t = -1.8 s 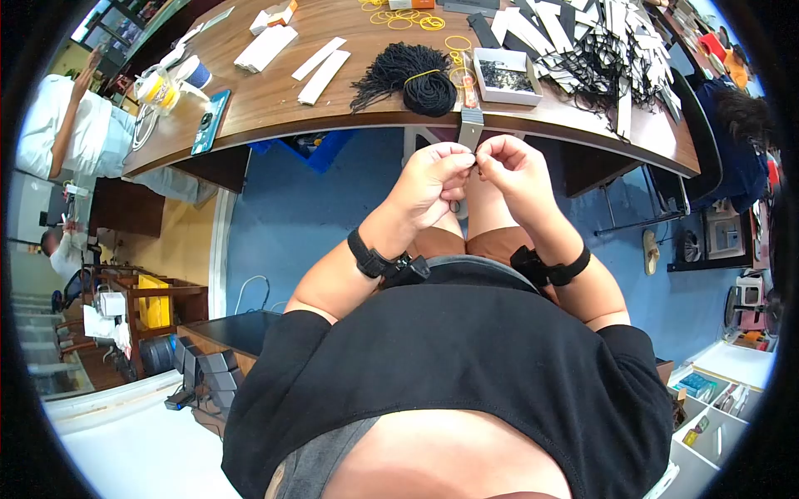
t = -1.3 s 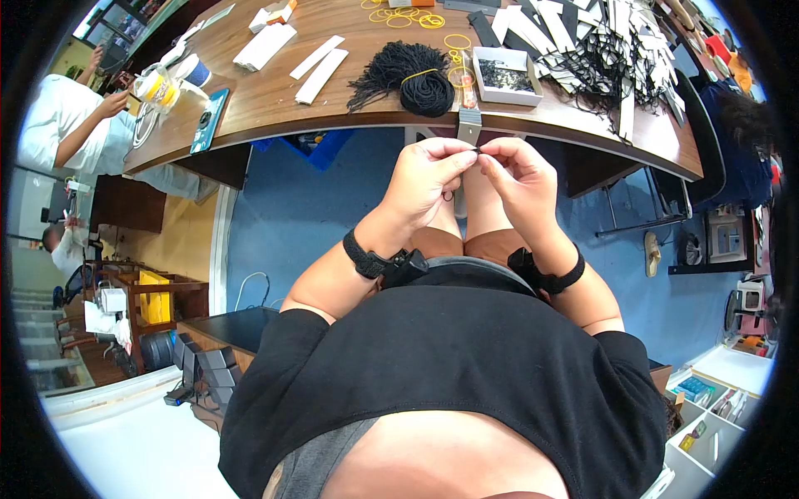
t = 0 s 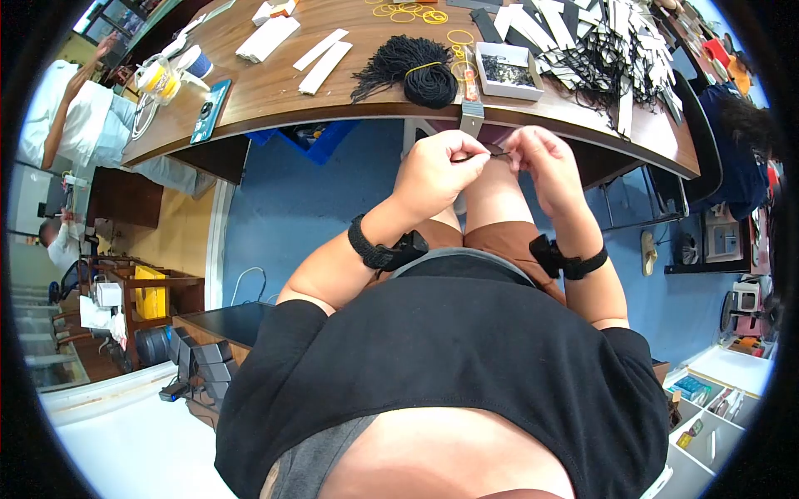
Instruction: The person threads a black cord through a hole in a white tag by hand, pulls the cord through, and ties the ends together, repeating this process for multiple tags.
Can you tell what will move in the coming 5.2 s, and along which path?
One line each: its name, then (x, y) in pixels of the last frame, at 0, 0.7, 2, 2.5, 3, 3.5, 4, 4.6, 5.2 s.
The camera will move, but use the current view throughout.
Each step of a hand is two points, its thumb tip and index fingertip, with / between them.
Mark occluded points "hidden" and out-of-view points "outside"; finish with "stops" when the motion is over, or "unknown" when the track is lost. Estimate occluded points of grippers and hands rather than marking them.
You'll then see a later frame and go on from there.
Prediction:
black cord: (494, 155) (489, 162) (468, 151) (474, 125) (469, 148) (469, 130) (468, 131) (462, 150) (458, 147)
white paper tag: (471, 126) (471, 126) (471, 126) (471, 126) (471, 126) (471, 126) (464, 126) (462, 150) (467, 141)
left hand: (483, 159)/(482, 154) (474, 163)/(472, 164) (463, 150)/(465, 150) (461, 126)/(458, 128) (471, 134)/(472, 133) (467, 139)/(467, 138) (466, 141)/(467, 142) (462, 159)/(462, 160) (439, 156)/(437, 160)
right hand: (519, 134)/(506, 142) (507, 171)/(508, 162) (476, 152)/(476, 140) (481, 127)/(485, 126) (467, 145)/(468, 152) (484, 132)/(481, 118) (476, 129)/(478, 121) (474, 138)/(477, 135) (506, 128)/(499, 128)

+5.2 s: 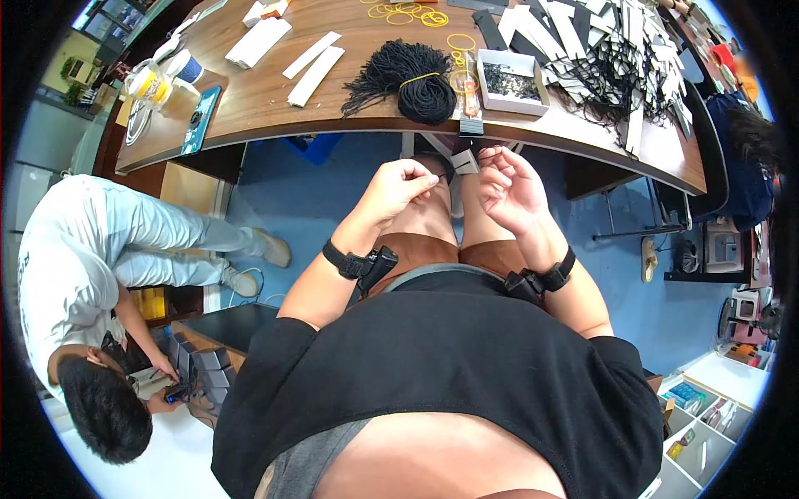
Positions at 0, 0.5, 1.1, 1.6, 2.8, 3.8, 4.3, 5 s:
black cord: (454, 168) (458, 178) (469, 182) (489, 189) hidden hidden hidden hidden
white paper tag: (464, 162) (459, 194) (468, 211) (465, 196) (356, 60) (319, 77) stops
black cord: hidden hidden hidden hidden hidden (433, 136) (434, 159) (443, 150)
left hand: (434, 177)/(432, 181) (450, 161)/(460, 165) (460, 175)/(469, 162) (463, 202)/(474, 187) (347, 91)/(329, 75) (449, 152)/(446, 149) (428, 122)/(448, 130) (440, 151)/(450, 163)
right hand: (507, 150)/(499, 151) (463, 185)/(463, 156) (471, 185)/(470, 178) (531, 179)/(528, 176) (481, 128)/(485, 110) (430, 122)/(430, 113) (444, 183)/(444, 175) (452, 145)/(441, 152)

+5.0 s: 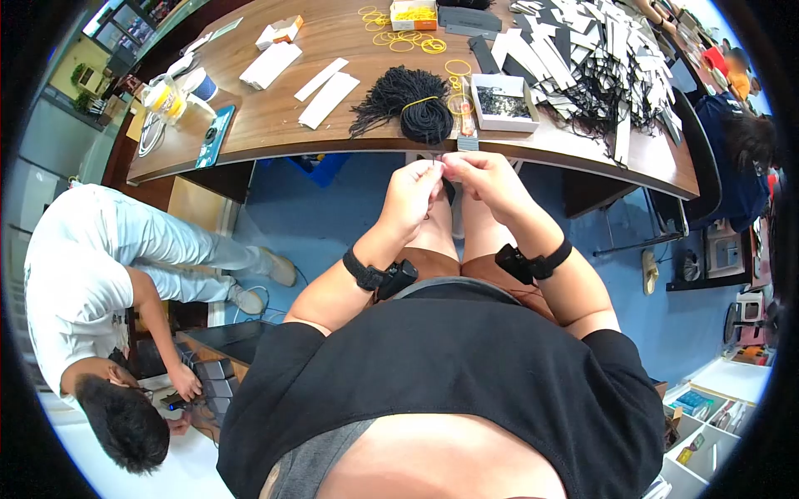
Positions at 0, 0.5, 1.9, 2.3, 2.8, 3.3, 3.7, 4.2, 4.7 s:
black cord: (441, 166) (448, 191) (467, 154) (461, 152) (451, 139) (454, 151) (453, 153) (454, 153) (459, 162)
small black safety pin: hidden hidden hidden hidden (515, 79) (474, 145) (467, 149) (465, 151) (462, 161)
left hand: (438, 167)/(448, 177) (452, 201)/(457, 202) (461, 157)/(468, 161) (456, 156)/(454, 157) (443, 141)/(448, 145) (443, 150)/(449, 150) (447, 153)/(450, 152) (446, 156)/(452, 153) (455, 166)/(462, 164)
right hand: (449, 161)/(439, 168) (455, 177)/(445, 183) (473, 161)/(468, 156) (515, 106)/(520, 103) (523, 88)/(517, 79) (482, 148)/(473, 123) (477, 149)/(469, 137) (476, 148)/(468, 139) (468, 163)/(465, 158)

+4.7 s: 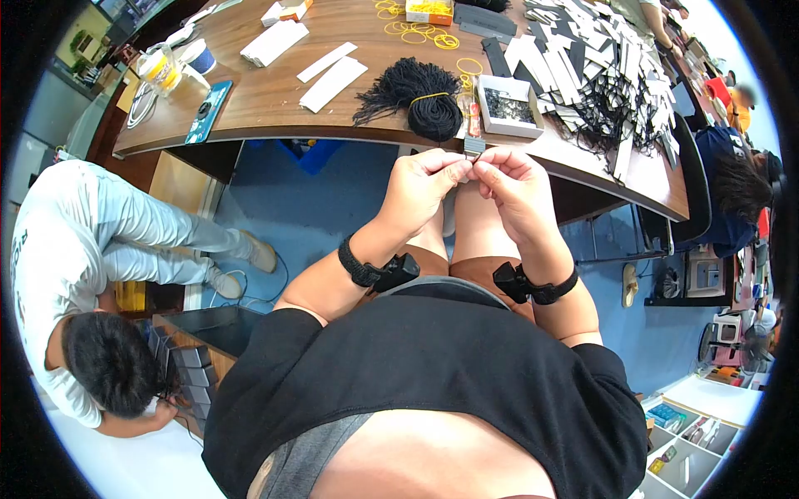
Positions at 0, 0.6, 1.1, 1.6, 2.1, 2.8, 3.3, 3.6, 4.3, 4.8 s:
black cord: (472, 163) (467, 179) (471, 183) (449, 209) (444, 206) (450, 196) (472, 193) (462, 197) (474, 200) (474, 195)
left hand: (468, 167)/(475, 165) (466, 186)/(468, 188) (462, 195)/(463, 197) (469, 200)/(471, 213) (457, 169)/(464, 180) (454, 181)/(460, 186) (475, 195)/(479, 193) (471, 206)/(469, 200) (476, 205)/(478, 201) (479, 201)/(479, 191)
right hand: (481, 165)/(478, 160) (474, 182)/(472, 178) (483, 181)/(479, 163) (487, 201)/(484, 188) (489, 212)/(484, 202) (489, 198)/(488, 191) (486, 203)/(487, 194) (482, 202)/(481, 193) (493, 198)/(489, 212) (488, 193)/(491, 218)

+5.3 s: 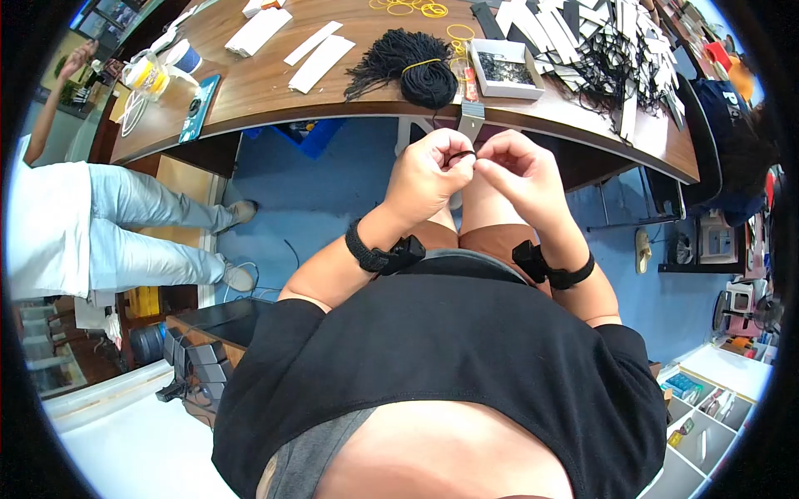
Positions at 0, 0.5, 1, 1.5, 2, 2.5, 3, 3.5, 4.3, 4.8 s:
black cord: (463, 155) (483, 156) (487, 153) (499, 159) (491, 159) (485, 162) (484, 162) (472, 147) (481, 148) (485, 150)
left hand: (472, 160)/(472, 153) (475, 152)/(478, 154) (480, 153)/(485, 149) (487, 164)/(487, 158) (484, 165)/(482, 161) (488, 171)/(491, 156) (495, 168)/(498, 158) (481, 151)/(481, 145) (487, 155)/(488, 143) (480, 155)/(482, 150)
right hand: (478, 163)/(481, 160) (490, 156)/(493, 152) (495, 155)/(500, 144) (518, 160)/(512, 157) (499, 150)/(493, 147) (508, 153)/(503, 153) (503, 151)/(493, 149) (493, 165)/(511, 160) (498, 162)/(506, 156) (496, 167)/(503, 158)

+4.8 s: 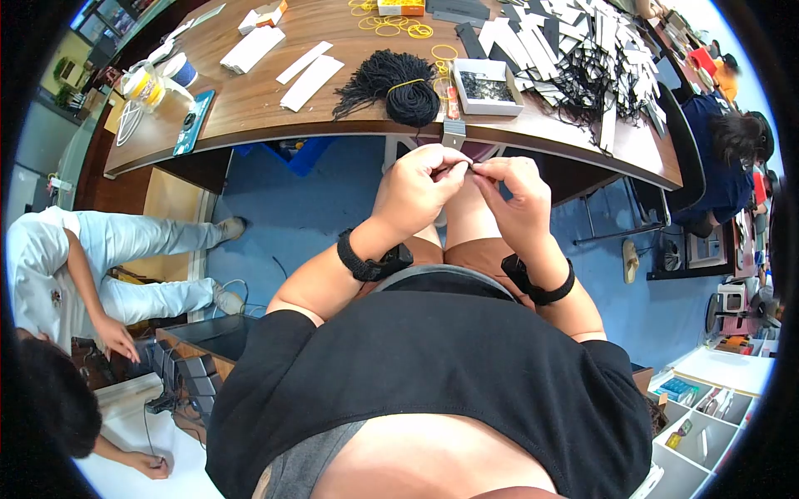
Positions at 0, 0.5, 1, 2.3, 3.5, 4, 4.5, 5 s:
black cord: (464, 165) (471, 165) (474, 165) (443, 178) (452, 162) (447, 166) (453, 158) (451, 151)
left hand: (460, 169)/(462, 165) (461, 165)/(465, 169) (464, 166)/(468, 163) (442, 188)/(442, 190) (437, 163)/(438, 164) (444, 168)/(445, 171) (448, 156)/(447, 153) (452, 161)/(454, 158)
right hand: (475, 180)/(481, 170) (477, 175)/(483, 171) (482, 173)/(491, 168) (450, 182)/(450, 178) (472, 167)/(473, 160) (453, 170)/(456, 165) (455, 160)/(452, 167) (460, 151)/(460, 138)

